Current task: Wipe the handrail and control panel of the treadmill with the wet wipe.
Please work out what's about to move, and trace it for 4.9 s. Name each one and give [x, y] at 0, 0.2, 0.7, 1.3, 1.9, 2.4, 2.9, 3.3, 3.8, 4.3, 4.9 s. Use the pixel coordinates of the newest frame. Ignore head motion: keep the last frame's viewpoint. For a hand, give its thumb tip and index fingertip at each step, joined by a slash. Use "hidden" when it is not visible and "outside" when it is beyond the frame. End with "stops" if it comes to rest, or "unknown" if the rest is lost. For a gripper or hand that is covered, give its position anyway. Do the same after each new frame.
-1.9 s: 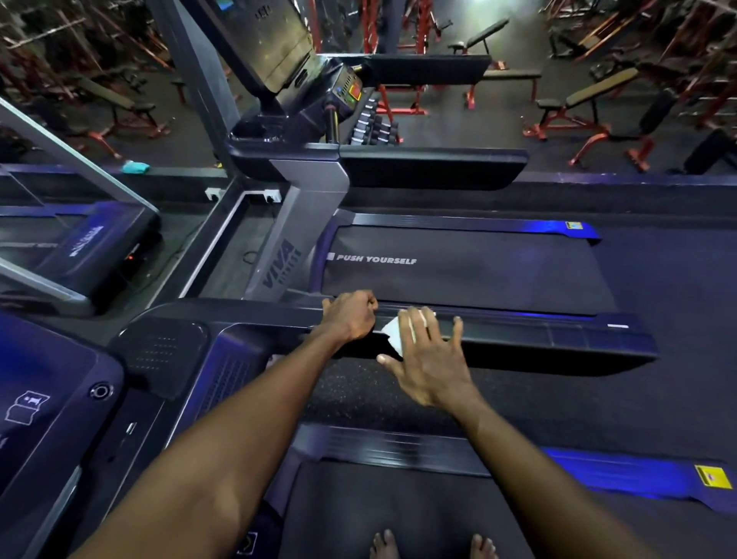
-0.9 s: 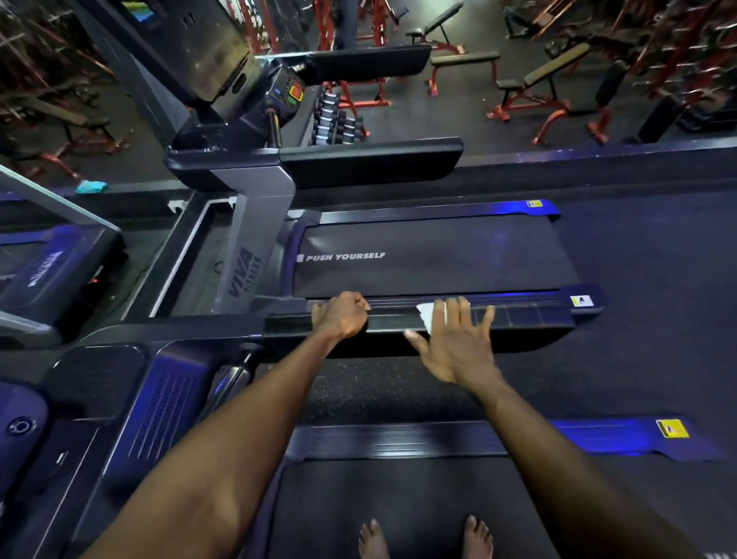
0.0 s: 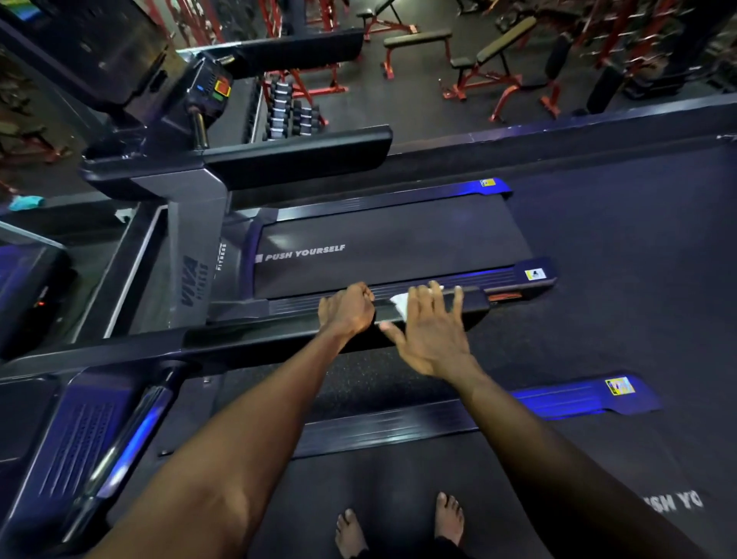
white wet wipe: [402, 304] [427, 307] [445, 295] [481, 301] [476, 327] [480, 308] [443, 344] [417, 347] [397, 353] [368, 353] [333, 360]
left hand: [362, 296]/[371, 299] [382, 293]/[389, 296] [381, 293]/[379, 299] [383, 292]/[377, 296] [383, 290]/[376, 293] [385, 289]/[379, 293] [386, 289]/[382, 297] [383, 289]/[385, 297] [343, 298]/[347, 307] [294, 307]/[303, 312] [273, 314]/[287, 310]
right hand: [384, 321]/[414, 287] [419, 330]/[437, 292] [447, 301]/[453, 286] [489, 307]/[479, 292] [505, 297]/[475, 294] [517, 288]/[471, 285] [486, 324]/[438, 313] [457, 335]/[417, 317] [433, 346]/[398, 340] [399, 345]/[371, 342] [376, 347]/[346, 344]

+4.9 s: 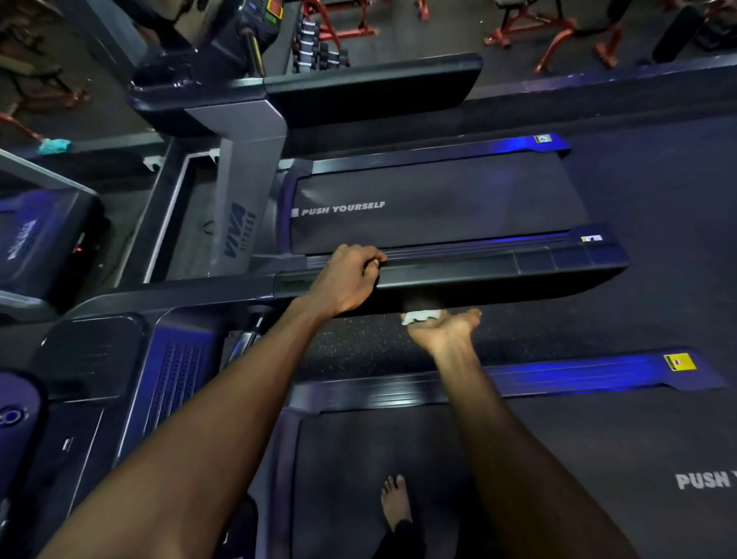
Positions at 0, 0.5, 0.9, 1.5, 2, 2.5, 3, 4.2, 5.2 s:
white wet wipe: [421, 316] [397, 318] [348, 324] [328, 320] [327, 326] [342, 313] [312, 299] [284, 296] [320, 312]
left hand: [371, 261]/[383, 258] [302, 274]/[318, 267] [283, 281]/[307, 267] [284, 288]/[300, 275] [311, 323]/[304, 329] [322, 318]/[329, 310] [334, 292]/[300, 296] [310, 295]/[281, 303] [339, 299]/[318, 310]
right hand: [476, 304]/[432, 300] [447, 309]/[402, 315] [398, 309]/[355, 315] [332, 330]/[326, 319] [325, 322]/[326, 318] [341, 305]/[340, 300] [342, 265]/[329, 268] [336, 250]/[342, 273] [336, 245]/[344, 271]

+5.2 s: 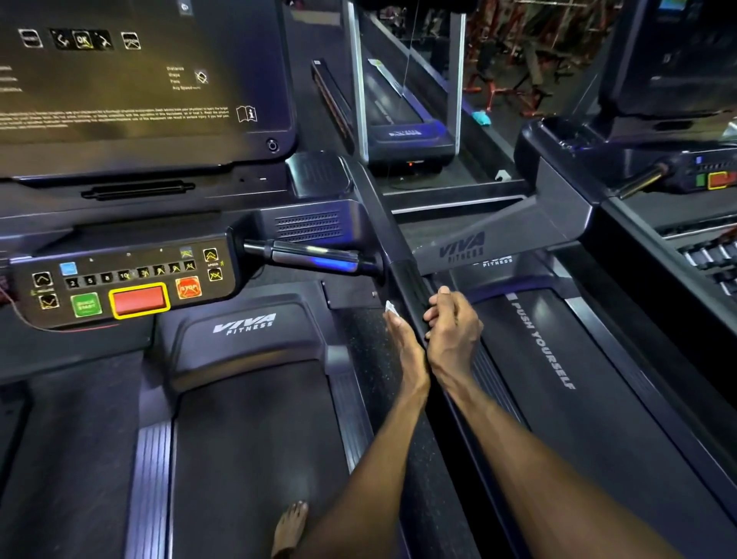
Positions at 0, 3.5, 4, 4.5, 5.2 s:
white wet wipe: [390, 308] hidden hidden [462, 454] [452, 454]
right hand: [445, 286]/[427, 307] [480, 403]/[480, 406] stops

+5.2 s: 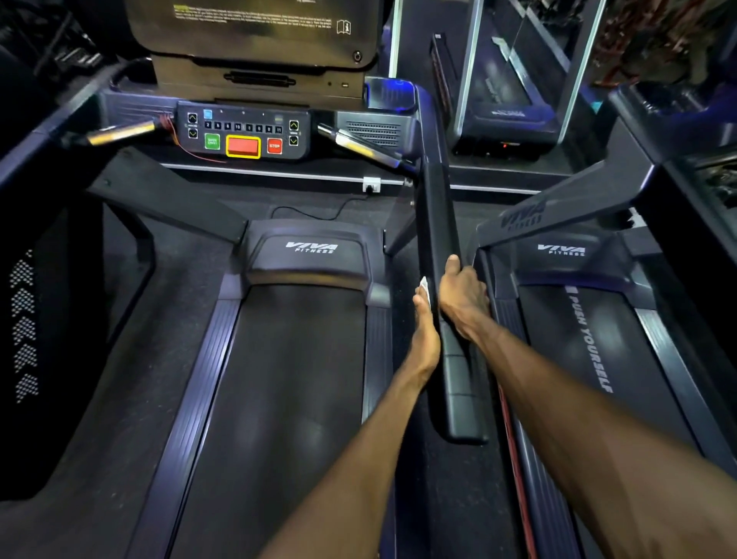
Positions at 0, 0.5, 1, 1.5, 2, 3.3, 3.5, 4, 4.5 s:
white wet wipe: [424, 287] [423, 315] [429, 349] [435, 359] [437, 366] [444, 435] [446, 447] [512, 443] [497, 424]
left hand: [420, 299]/[425, 285] [428, 327]/[428, 315] [432, 366]/[430, 344] [434, 381]/[433, 351] [435, 390]/[434, 363] [423, 404]/[442, 402] [443, 448]/[458, 458] [451, 456]/[444, 443] [453, 417]/[457, 415]
right hand: [456, 256]/[461, 275] [464, 310]/[464, 320] [464, 320]/[467, 327] [465, 320]/[465, 330] [465, 319]/[463, 331] [471, 359]/[453, 370] [486, 411]/[483, 421] [529, 422]/[532, 429] [485, 426]/[488, 441]

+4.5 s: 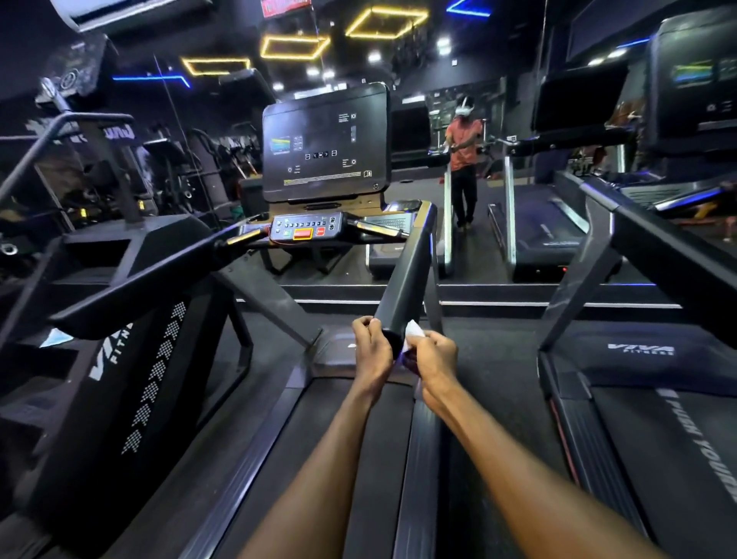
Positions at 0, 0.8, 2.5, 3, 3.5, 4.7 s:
white wet wipe: [412, 334] [388, 311] [406, 297] [415, 311] [416, 311] [415, 274]
right hand: [407, 340]/[403, 344] [401, 312]/[393, 309] [411, 302]/[409, 304] [418, 317]/[417, 318] [418, 310]/[416, 318] [420, 278]/[416, 277]

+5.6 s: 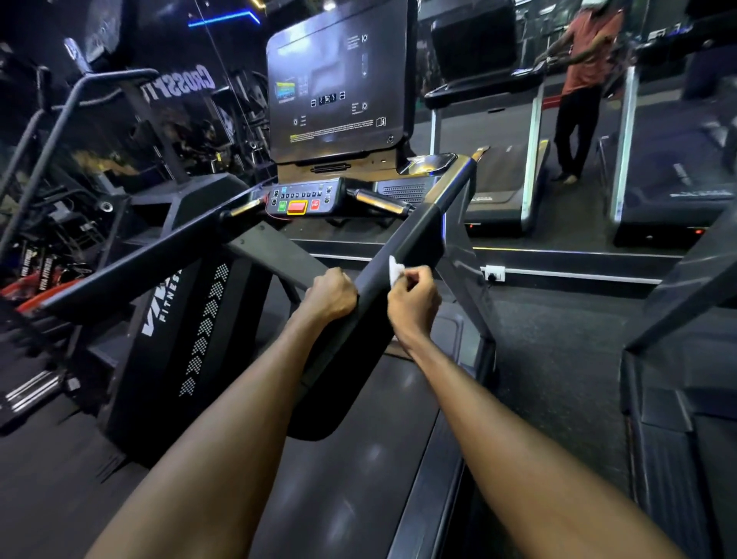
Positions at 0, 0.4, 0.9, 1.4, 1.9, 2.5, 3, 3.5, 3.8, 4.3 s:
white wet wipe: [395, 271] [397, 269] [415, 279] [416, 272] [425, 270] [408, 223] [433, 213] [439, 223] [446, 236] [447, 216]
left hand: [343, 285]/[341, 293] [355, 270]/[353, 278] [363, 262]/[366, 266] [374, 245]/[373, 253] [384, 235]/[384, 244] [401, 227]/[393, 234] [402, 215]/[400, 223] [420, 202]/[413, 210] [422, 200]/[422, 203] [420, 194]/[431, 195]
right hand: [404, 280]/[400, 282] [403, 273]/[403, 281] [419, 285]/[412, 289] [418, 281]/[417, 281] [428, 271]/[427, 279] [418, 224]/[415, 225] [440, 218]/[439, 218] [442, 227]/[443, 231] [450, 246]/[447, 245] [449, 224]/[447, 224]

